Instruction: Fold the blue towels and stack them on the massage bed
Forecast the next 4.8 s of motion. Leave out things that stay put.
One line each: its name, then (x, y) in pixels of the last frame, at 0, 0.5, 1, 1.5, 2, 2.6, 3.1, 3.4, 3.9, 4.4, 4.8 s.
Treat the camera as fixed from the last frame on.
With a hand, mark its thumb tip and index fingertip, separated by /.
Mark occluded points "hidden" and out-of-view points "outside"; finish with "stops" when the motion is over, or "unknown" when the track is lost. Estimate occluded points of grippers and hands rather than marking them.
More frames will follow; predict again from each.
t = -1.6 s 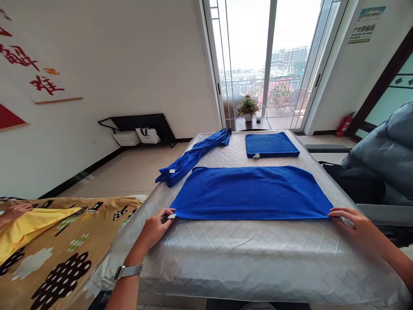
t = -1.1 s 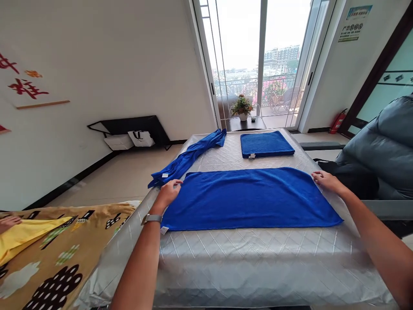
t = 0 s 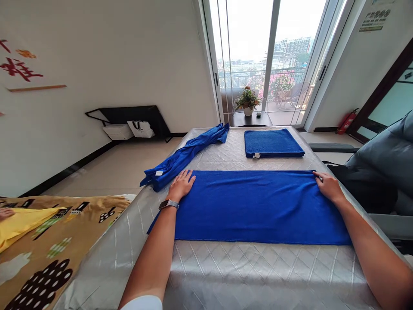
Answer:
right hand: (317, 177)/(312, 173) (298, 184)/(298, 175) (266, 177)/(266, 170) (254, 183)/(255, 173) (299, 176)/(302, 169) (220, 188)/(223, 177) (300, 179)/(302, 172) (307, 180)/(310, 172) (247, 179)/(249, 169) (269, 181)/(271, 171) (303, 178)/(306, 171)

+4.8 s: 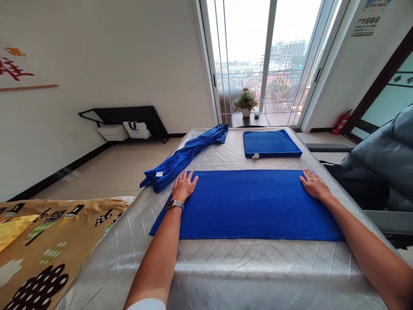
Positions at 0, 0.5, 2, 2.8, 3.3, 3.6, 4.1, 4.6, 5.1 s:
left hand: (196, 177)/(191, 171) (196, 177)/(192, 171) (192, 196)/(191, 186) (190, 200)/(189, 189) stops
right hand: (300, 177)/(303, 170) (269, 175)/(270, 166) (299, 178)/(304, 171) (216, 215)/(222, 196) (317, 212)/(321, 197) (317, 206)/(318, 193) (228, 190)/(234, 178) (301, 176)/(308, 171) unknown

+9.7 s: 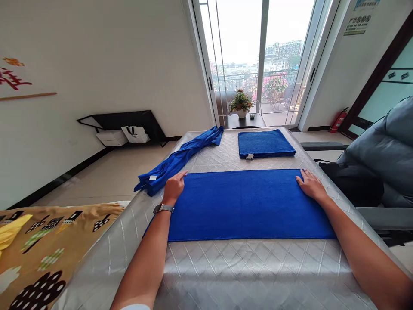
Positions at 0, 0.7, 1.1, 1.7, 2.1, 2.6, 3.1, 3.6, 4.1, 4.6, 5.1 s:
blue towel: (242, 205) (242, 205) (246, 204) (262, 211) (252, 210) (227, 213) (226, 208) (207, 172) (274, 183) (271, 191) (241, 206)
left hand: (184, 176)/(189, 173) (355, 257)/(336, 239) (347, 235)/(343, 235) (381, 242)/(371, 236) (231, 239)/(227, 246) (161, 248)/(163, 252) (147, 241)/(149, 244) (53, 192)/(77, 174) (193, 210)/(194, 194) (221, 235)/(227, 225) (196, 240)/(200, 237)
right hand: (297, 177)/(301, 171) (308, 170)/(306, 171) (304, 170)/(305, 170) (325, 156)/(321, 157) (230, 158)/(230, 157) (189, 181)/(188, 181) (197, 163)/(195, 164) (257, 121)/(259, 118) (359, 108)/(356, 105) (247, 131)/(243, 127) (277, 235)/(275, 234)

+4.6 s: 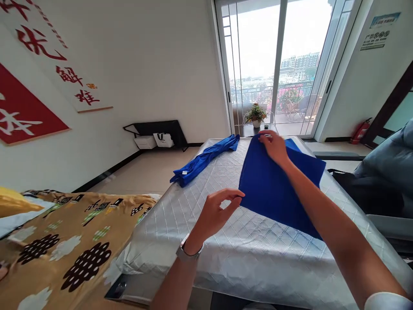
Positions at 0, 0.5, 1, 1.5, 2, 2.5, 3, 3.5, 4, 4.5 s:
blue towel: (279, 186) (253, 200) (254, 197) (255, 196) (261, 217) (256, 158) (254, 191) (253, 203) stops
left hand: (242, 200)/(245, 197) (218, 216)/(221, 216) (217, 219)/(219, 212) (209, 207)/(212, 204) (204, 173)/(205, 172) (207, 158)/(207, 154) (217, 212)/(222, 211) (212, 227)/(215, 226) (210, 229)/(215, 226) (290, 219)/(288, 206)
right hand: (261, 136)/(258, 133) (284, 223)/(282, 223) (298, 225)/(290, 222) (311, 219)/(302, 210) (325, 177)/(315, 168) (307, 156)/(300, 152) (296, 219)/(289, 216) (303, 239)/(292, 233) (301, 239)/(293, 236) (283, 213)/(280, 200)

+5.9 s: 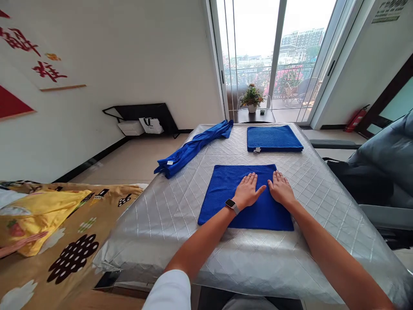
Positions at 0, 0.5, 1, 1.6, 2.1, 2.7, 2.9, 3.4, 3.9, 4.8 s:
left hand: (265, 187)/(258, 176) (219, 178)/(213, 171) (221, 180)/(215, 172) (274, 176)/(270, 169) (224, 170)/(218, 164) (224, 171)/(222, 166) (227, 175)/(224, 168) (227, 174)/(224, 167) (271, 177)/(268, 169) (226, 173)/(219, 166)
right hand: (269, 181)/(275, 173) (270, 179)/(274, 171) (263, 174)/(268, 166) stops

